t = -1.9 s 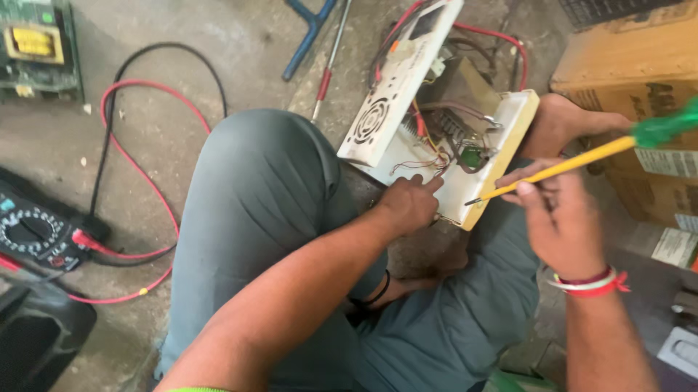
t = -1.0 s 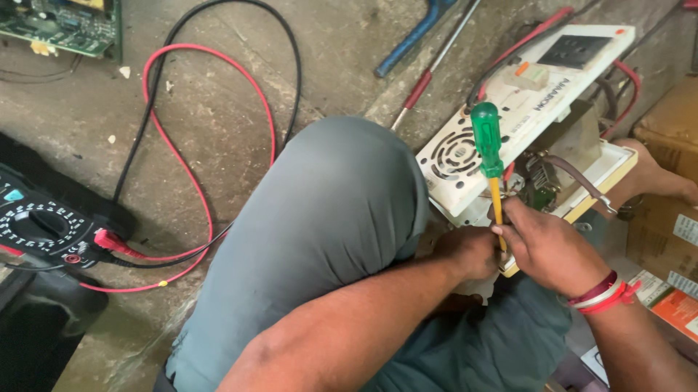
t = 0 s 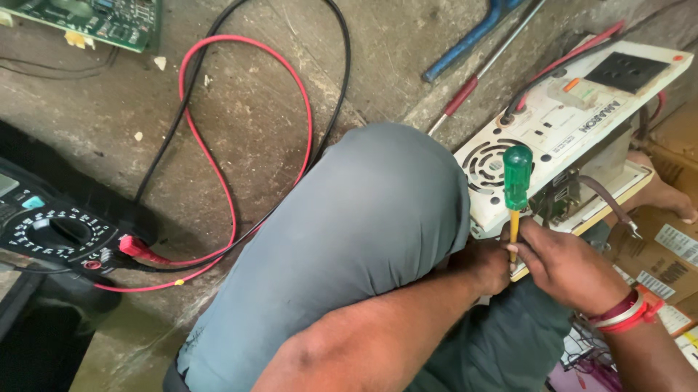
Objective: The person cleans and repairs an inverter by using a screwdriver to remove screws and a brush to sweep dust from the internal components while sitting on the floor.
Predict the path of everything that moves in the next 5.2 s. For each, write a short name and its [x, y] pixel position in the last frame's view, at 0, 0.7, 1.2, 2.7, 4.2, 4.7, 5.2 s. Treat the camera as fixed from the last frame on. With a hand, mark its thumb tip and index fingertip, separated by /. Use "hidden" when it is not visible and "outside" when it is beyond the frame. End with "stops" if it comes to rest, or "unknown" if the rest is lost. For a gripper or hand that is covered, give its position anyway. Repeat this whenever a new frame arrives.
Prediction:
green-handled yellow screwdriver: [515, 216] [505, 224] [500, 222] [525, 260] [580, 286] [585, 292] [597, 298]
left hand: [512, 267]/[510, 260] [500, 271]/[508, 256] [498, 276]/[505, 264] [489, 278]/[491, 267] [655, 244]/[579, 216] [665, 267]/[625, 217] [680, 275]/[640, 218]
right hand: [511, 252]/[525, 244] [503, 255]/[520, 250] [504, 256]/[515, 246] [523, 304]/[531, 286] [582, 310]/[588, 307] [580, 309]/[588, 305] [596, 319]/[605, 319]

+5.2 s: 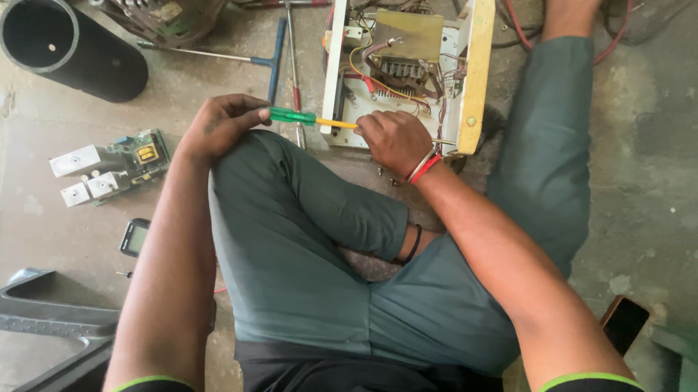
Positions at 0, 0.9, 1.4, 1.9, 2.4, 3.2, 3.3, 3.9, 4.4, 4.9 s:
green-handled yellow screwdriver: [347, 125] [352, 124] [351, 126] [351, 132] [347, 128] [348, 133] [344, 131] [557, 71] [598, 72] [586, 69]
left hand: [266, 111]/[269, 108] [270, 112]/[271, 110] [270, 110]/[268, 121] [270, 111]/[268, 115] [266, 119]/[264, 101] [307, 180]/[312, 187] [382, 247]/[385, 239] [454, 159]/[460, 149] [453, 158]/[455, 158] [383, 142]/[381, 142]
right hand: [357, 132]/[365, 126] [361, 130]/[367, 122] [358, 138]/[368, 124] [356, 140]/[369, 134] [354, 133]/[368, 130] [357, 138]/[366, 130] [354, 140]/[362, 125] [582, 29]/[574, 26] [625, 21]/[607, 54] [615, 21]/[601, 35]

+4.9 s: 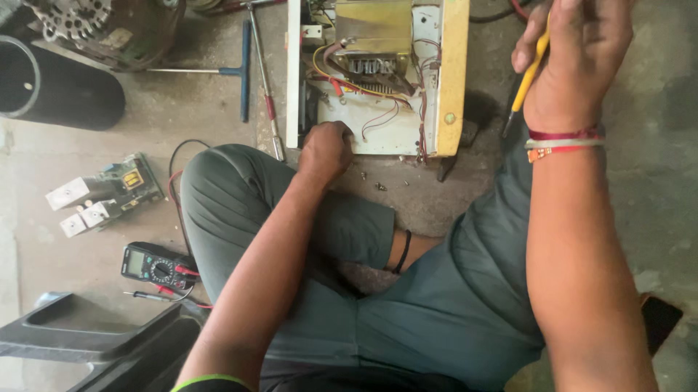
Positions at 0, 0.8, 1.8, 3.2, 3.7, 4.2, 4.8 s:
green-handled yellow screwdriver: [541, 46] outside outside [324, 11] outside [326, 13] [327, 12]
left hand: [347, 134]/[346, 134] [411, 184]/[416, 171] outside outside outside outside outside
right hand: outside/[554, 5] outside outside outside [324, 3]/outside outside outside

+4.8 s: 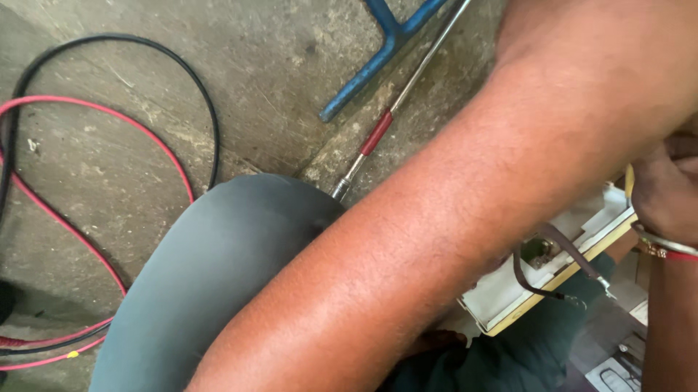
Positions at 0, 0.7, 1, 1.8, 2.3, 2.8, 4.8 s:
right hand: [632, 133]/[622, 130] [630, 134]/[621, 130] [625, 133]/[617, 127] [625, 137]/[617, 128] [624, 137]/[618, 128] [622, 128]/[617, 114] [622, 196]/[625, 196]

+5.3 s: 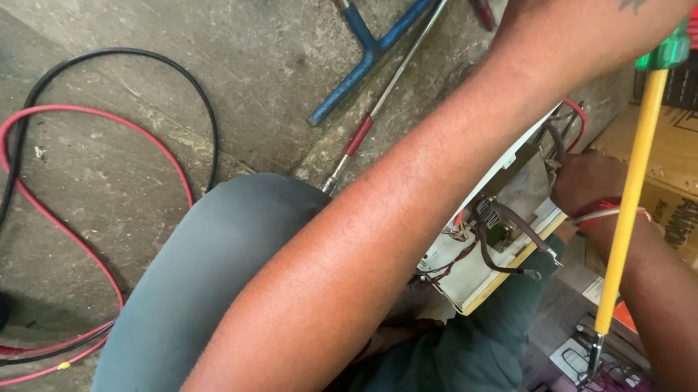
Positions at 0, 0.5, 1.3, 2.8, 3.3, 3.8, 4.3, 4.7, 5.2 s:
green-handled yellow screwdriver: hidden [626, 164] [636, 222] [572, 231] [573, 229] [568, 234] [565, 226] [684, 290] [391, 23]
right hand: [565, 179]/[572, 180] [677, 182]/[620, 176] [596, 260]/[587, 245] [562, 271]/[561, 254] [566, 270]/[562, 254] [565, 272]/[563, 257] [554, 262]/[551, 250] [640, 380]/[615, 340] [542, 256]/[528, 235]

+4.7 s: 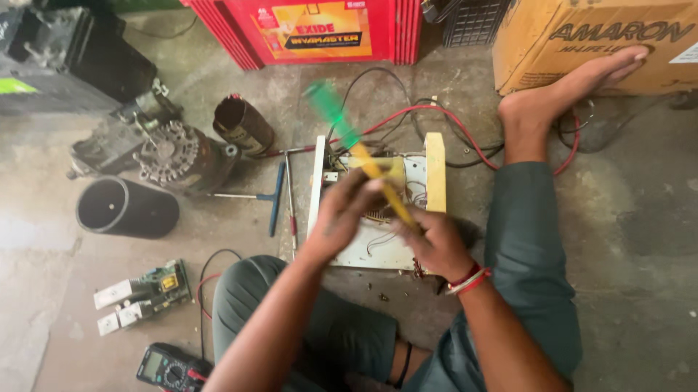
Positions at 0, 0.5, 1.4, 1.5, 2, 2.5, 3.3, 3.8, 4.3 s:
green-handled yellow screwdriver: [376, 176] [278, 216] [289, 208] stops
open white inverter chassis: [376, 207] [376, 207] [376, 207] [376, 207] [376, 207] [378, 195] [386, 193] [378, 189] [368, 193]
left hand: [373, 186]/[383, 169] [274, 197]/[281, 199] [328, 199]/[330, 214] [369, 223]/[384, 226] [421, 219]/[430, 223] [411, 214]/[424, 209] [415, 215]/[423, 212] [404, 209]/[414, 205] [390, 212]/[399, 209]
right hand: [399, 224]/[395, 217] [445, 198]/[447, 193] [437, 187]/[439, 191] [434, 186]/[436, 190] [431, 181]/[432, 188] [427, 178]/[419, 190] [434, 182]/[430, 190] [421, 173]/[414, 189] [425, 153]/[411, 167]

